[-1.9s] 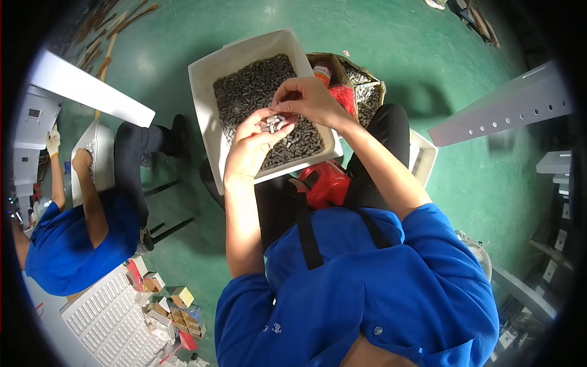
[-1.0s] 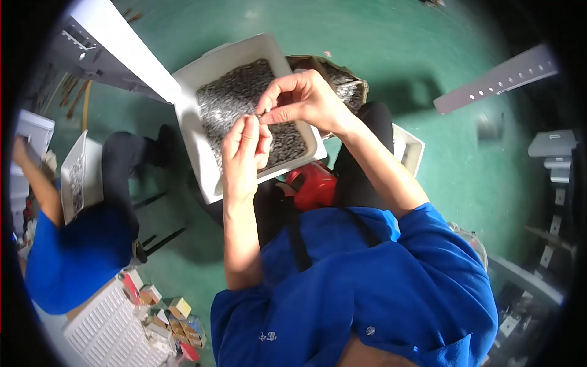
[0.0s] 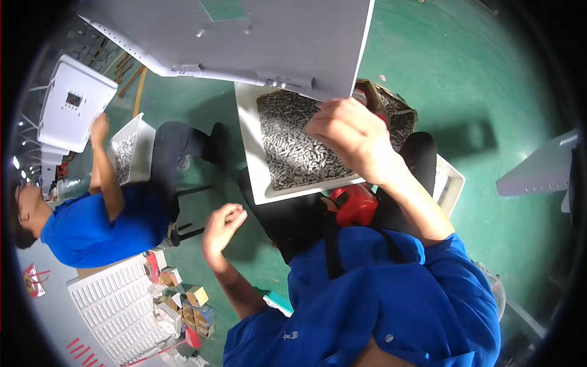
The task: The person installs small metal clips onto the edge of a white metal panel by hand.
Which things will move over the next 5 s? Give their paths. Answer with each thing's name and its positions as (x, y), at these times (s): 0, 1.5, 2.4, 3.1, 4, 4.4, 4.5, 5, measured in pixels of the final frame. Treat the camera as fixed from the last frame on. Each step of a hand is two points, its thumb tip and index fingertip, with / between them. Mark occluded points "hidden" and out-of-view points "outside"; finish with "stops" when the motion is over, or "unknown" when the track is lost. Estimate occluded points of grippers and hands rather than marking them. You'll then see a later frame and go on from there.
white metal panel: (238, 37) (221, 15) outside outside outside (380, 1) outside (406, 0)
small metal clip: hidden (313, 78) (334, 92) (407, 102) (414, 114) (421, 125) (421, 123) (432, 122)
left hand: (245, 209)/(243, 205) (286, 117)/(277, 102) (301, 124)/(293, 106) (376, 125)/(378, 117) (374, 125)/(372, 105) (380, 134)/(374, 113) (384, 135)/(377, 114) (402, 137)/(394, 115)
right hand: (324, 132)/(321, 126) (320, 82)/(321, 77) (342, 99)/(347, 93) (414, 103)/(417, 101) (421, 118)/(426, 117) (427, 132)/(433, 130) (428, 131)/(434, 130) (438, 133)/(444, 131)

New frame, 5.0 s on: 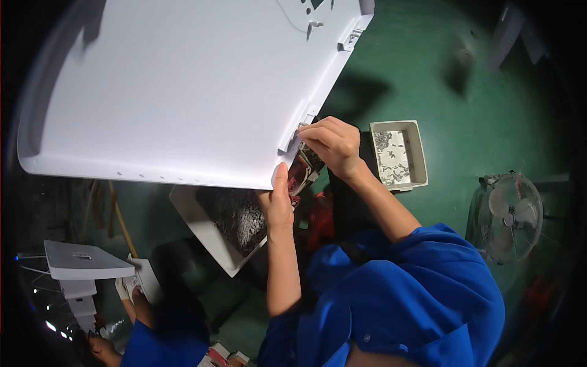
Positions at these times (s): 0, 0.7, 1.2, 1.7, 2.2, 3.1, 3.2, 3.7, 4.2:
white metal panel: (188, 78) (212, 60) (225, 50) (231, 47) (243, 39) (274, 27) (251, 39) (396, 44) (396, 44)
small metal clip: (297, 132) (324, 115) (334, 108) (336, 115) (343, 110) (374, 137) hidden hidden hidden
left hand: (283, 165)/(271, 150) (301, 151)/(293, 134) (313, 143)/(303, 124) (315, 142)/(302, 123) (322, 139)/(314, 122) (351, 175)/(342, 156) (359, 186)/(349, 164) (254, 231)/(249, 229) (237, 239)/(239, 232)
right hand: (306, 136)/(306, 133) (333, 119)/(335, 110) (340, 111)/(348, 108) (346, 121)/(350, 114) (348, 115)/(354, 110) (430, 55)/(430, 52) (436, 60)/(437, 56) (388, 161)/(386, 153) (261, 241)/(255, 234)

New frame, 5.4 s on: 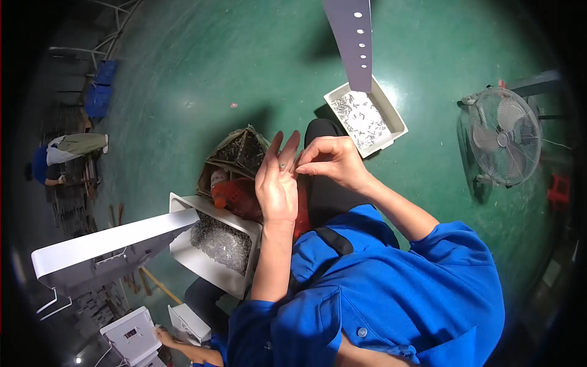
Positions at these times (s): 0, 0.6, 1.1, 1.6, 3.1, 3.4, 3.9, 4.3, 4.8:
white metal panel: (351, 32) (351, 32) outside outside outside outside outside outside outside
small metal clip: (284, 166) (357, 120) (414, 10) outside outside stops
left hand: (268, 152)/(282, 134) (333, 110)/(338, 100) (378, 51)/(349, 39) (340, 46)/(329, 37) (347, 41)/(337, 29) (342, 38)/(332, 25) (343, 44)/(328, 24) (341, 39)/(322, 19) (341, 42)/(326, 22)
right hand: (301, 169)/(302, 164) (346, 130)/(345, 128) (405, 18)/(403, 15) outside outside outside outside outside outside

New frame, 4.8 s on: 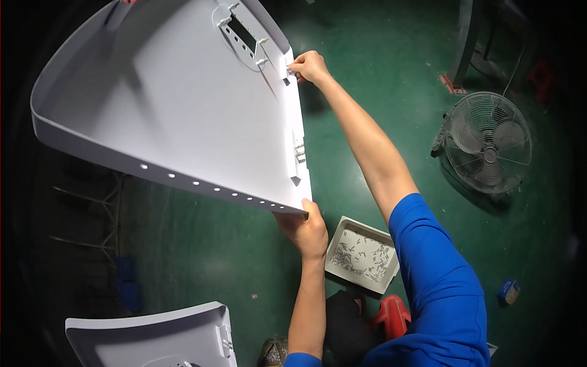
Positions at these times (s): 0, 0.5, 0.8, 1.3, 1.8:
white metal panel: (183, 96) (199, 127) (201, 127) (254, 215) (254, 215)
left hand: (307, 202)/(281, 188) (298, 196)/(277, 183) (303, 190)/(281, 177) (352, 208)/(301, 197) outside
right hand: (292, 67)/(293, 68) (307, 140)/(303, 136) (305, 137)/(304, 136) (343, 137)/(340, 131) (325, 356)/(323, 352)

